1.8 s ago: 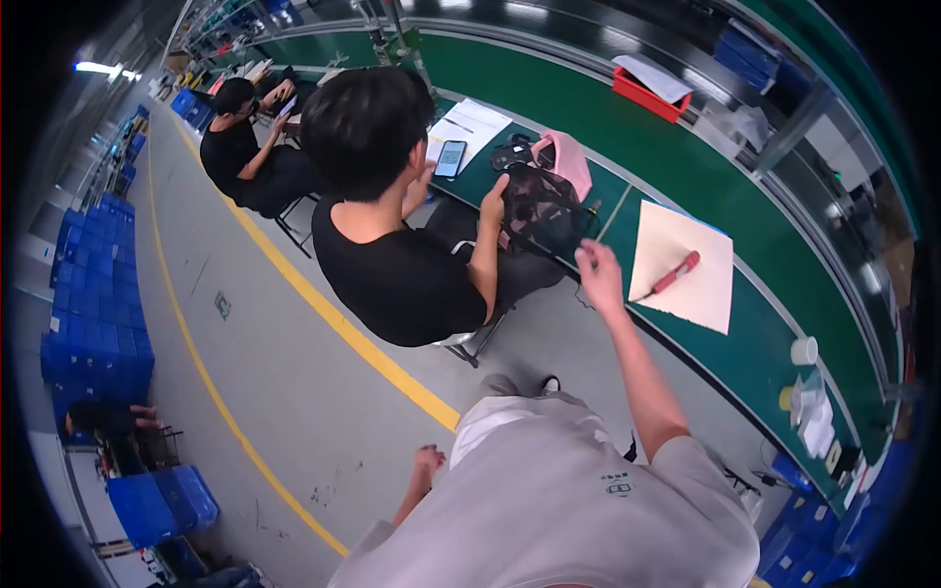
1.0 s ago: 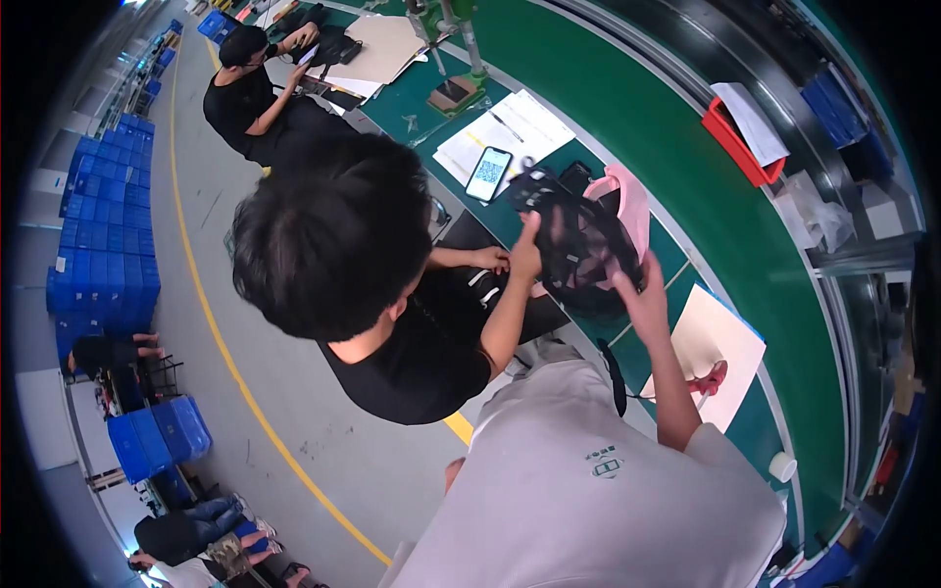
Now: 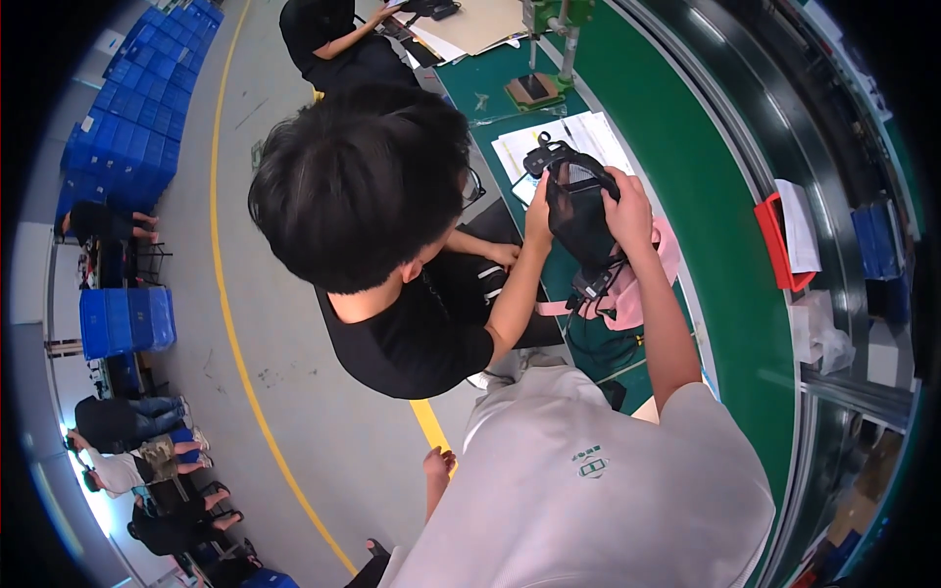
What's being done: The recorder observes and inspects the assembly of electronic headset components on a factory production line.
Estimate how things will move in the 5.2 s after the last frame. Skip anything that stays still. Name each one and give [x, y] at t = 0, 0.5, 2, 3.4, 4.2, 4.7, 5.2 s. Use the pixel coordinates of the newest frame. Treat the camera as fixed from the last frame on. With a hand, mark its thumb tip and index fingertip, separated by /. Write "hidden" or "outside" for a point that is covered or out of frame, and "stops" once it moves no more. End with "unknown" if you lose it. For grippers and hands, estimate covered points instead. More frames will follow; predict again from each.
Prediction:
left hand: [441, 449]/[441, 446] [444, 426]/[449, 424] stops
right hand: [605, 192]/[609, 168] [622, 199]/[638, 175] [562, 300]/[591, 277] [560, 301]/[589, 277] [561, 302]/[590, 278] [563, 301]/[590, 274] [567, 315]/[577, 299]

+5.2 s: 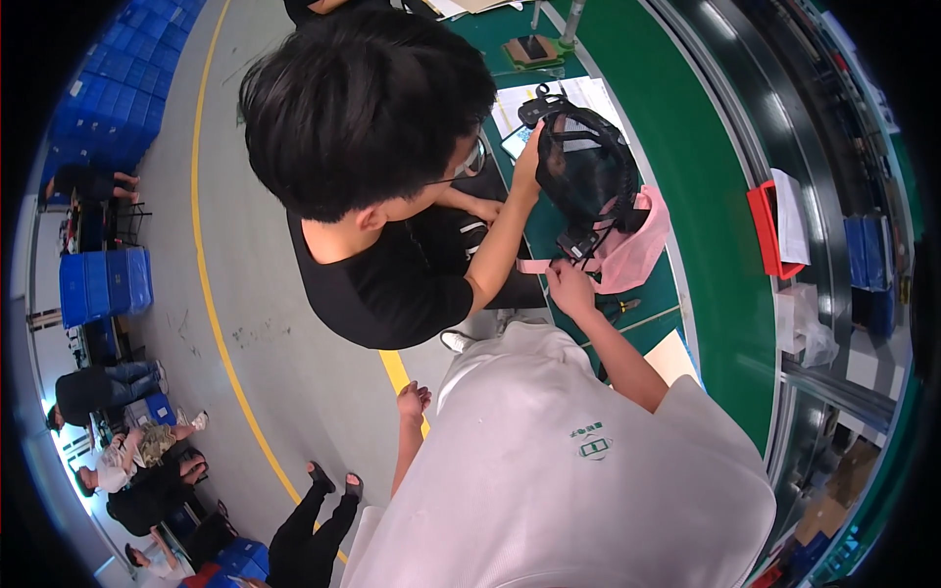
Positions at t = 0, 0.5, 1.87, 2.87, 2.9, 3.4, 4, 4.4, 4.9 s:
small action camera with cable: [578, 243] [575, 245] [578, 245] [575, 259] [575, 258] [571, 253] [552, 251] stops
right hand: [551, 273]/[562, 258] [591, 286]/[595, 292] [561, 256]/[557, 262] [586, 277]/[582, 294] [587, 277]/[583, 294] [577, 271]/[573, 285] [550, 275]/[544, 286] [559, 284]/[564, 285] [535, 275]/[542, 252]

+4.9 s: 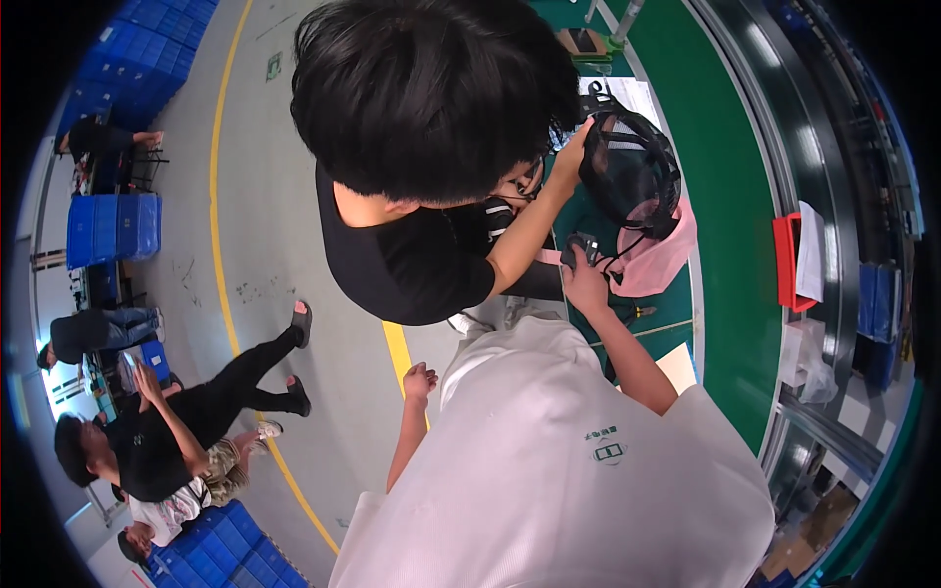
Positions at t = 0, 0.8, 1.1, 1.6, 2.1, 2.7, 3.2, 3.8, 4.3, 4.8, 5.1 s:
black mesh cap with mounted camera: [629, 168] [629, 168] [629, 168] [629, 168] [629, 168] [629, 168] [629, 168] [625, 177] [629, 208] [645, 221] [643, 213]
left hand: [423, 365]/[427, 365] [423, 362]/[427, 362] [424, 363]/[428, 363] [426, 358]/[430, 358] [425, 352]/[429, 352] [426, 347]/[430, 346] [419, 357]/[422, 356] [423, 348]/[427, 348] [435, 384]/[438, 382] [450, 383]/[453, 381] [450, 385]/[453, 384]
right hand: [566, 270]/[576, 248] [581, 288]/[584, 283] [579, 287]/[581, 283] [574, 291]/[576, 285] [562, 300]/[565, 292] [539, 297]/[540, 285] [544, 289]/[547, 279] [646, 138]/[671, 126] [652, 189]/[678, 168] [671, 203]/[690, 184] [660, 193]/[677, 178]

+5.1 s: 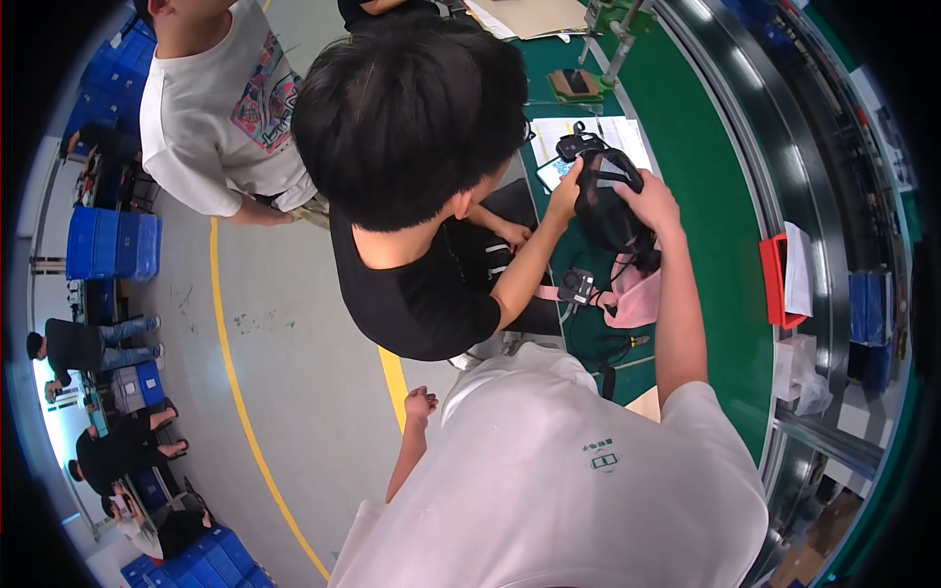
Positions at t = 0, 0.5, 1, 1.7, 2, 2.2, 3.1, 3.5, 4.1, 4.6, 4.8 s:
black mesh cap with mounted camera: [610, 204] [616, 221] [655, 213] [679, 263] [704, 325] [697, 330] [611, 219] [604, 221] [613, 229] [621, 234] [612, 230]
smartphone: [553, 173] [553, 173] [553, 173] [553, 173] [546, 176] [545, 180] [558, 208] stops
left hand: [424, 388]/[428, 388] [434, 400]/[438, 400] [448, 395]/[450, 393] [552, 208]/[534, 176] [548, 198]/[534, 163] [551, 203]/[537, 168] [525, 323]/[523, 314] [431, 400]/[430, 399] [547, 238]/[544, 219] [562, 220]/[554, 194] [546, 247]/[537, 223]
right hand: [622, 180]/[639, 171] [612, 186]/[622, 175] [684, 205]/[684, 189] [714, 260]/[717, 250] [728, 321]/[733, 314] [722, 329]/[727, 323] [641, 214]/[637, 198] [631, 212]/[624, 196] [644, 228]/[641, 210] [655, 234]/[655, 215] [644, 228]/[642, 210]

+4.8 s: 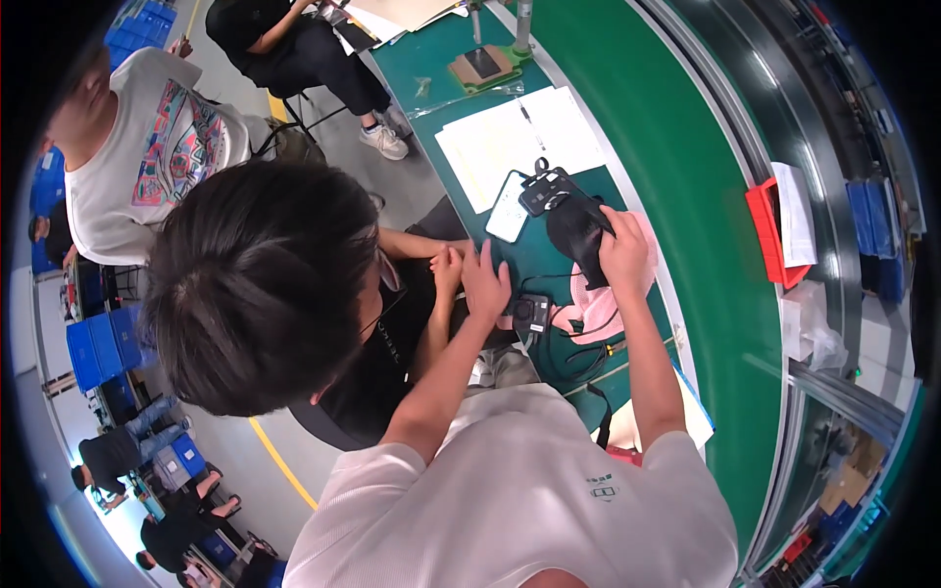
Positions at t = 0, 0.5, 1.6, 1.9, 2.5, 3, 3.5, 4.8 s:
black mesh cap with mounted camera: [576, 231] [562, 224] [556, 226] stops
left hand: [504, 267]/[488, 242] [458, 407]/[460, 401] [435, 421]/[439, 419] [432, 423]/[435, 421] [429, 417]/[433, 415] stops
right hand: [613, 232]/[606, 210] [597, 215]/[588, 195] unknown

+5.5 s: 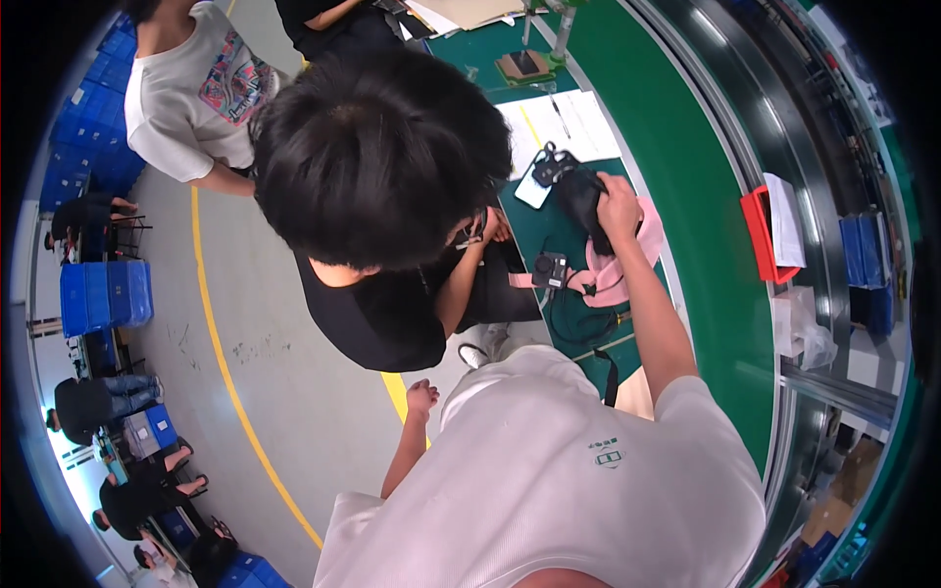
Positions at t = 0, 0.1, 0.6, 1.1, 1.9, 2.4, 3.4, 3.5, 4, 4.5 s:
black mesh cap with mounted camera: [578, 200] [582, 194] [582, 192] [586, 195] [599, 188] [588, 189] [609, 184] [575, 176] [574, 195] [573, 197]
left hand: [426, 381]/[430, 381] [427, 380]/[431, 379] [535, 307]/[518, 286] [553, 291]/[531, 274] [554, 291]/[528, 278] [555, 294]/[528, 276] [450, 382]/[443, 378] [436, 391]/[433, 390] [448, 370]/[450, 370] [442, 374]/[444, 374]
right hand: [607, 192]/[601, 176] [611, 186]/[605, 170] [611, 184]/[604, 168] [616, 186]/[608, 170] [630, 182]/[625, 165] [617, 180]/[611, 165] [635, 173]/[629, 155] [607, 165]/[601, 148] [601, 187]/[595, 170] [599, 188]/[593, 172]

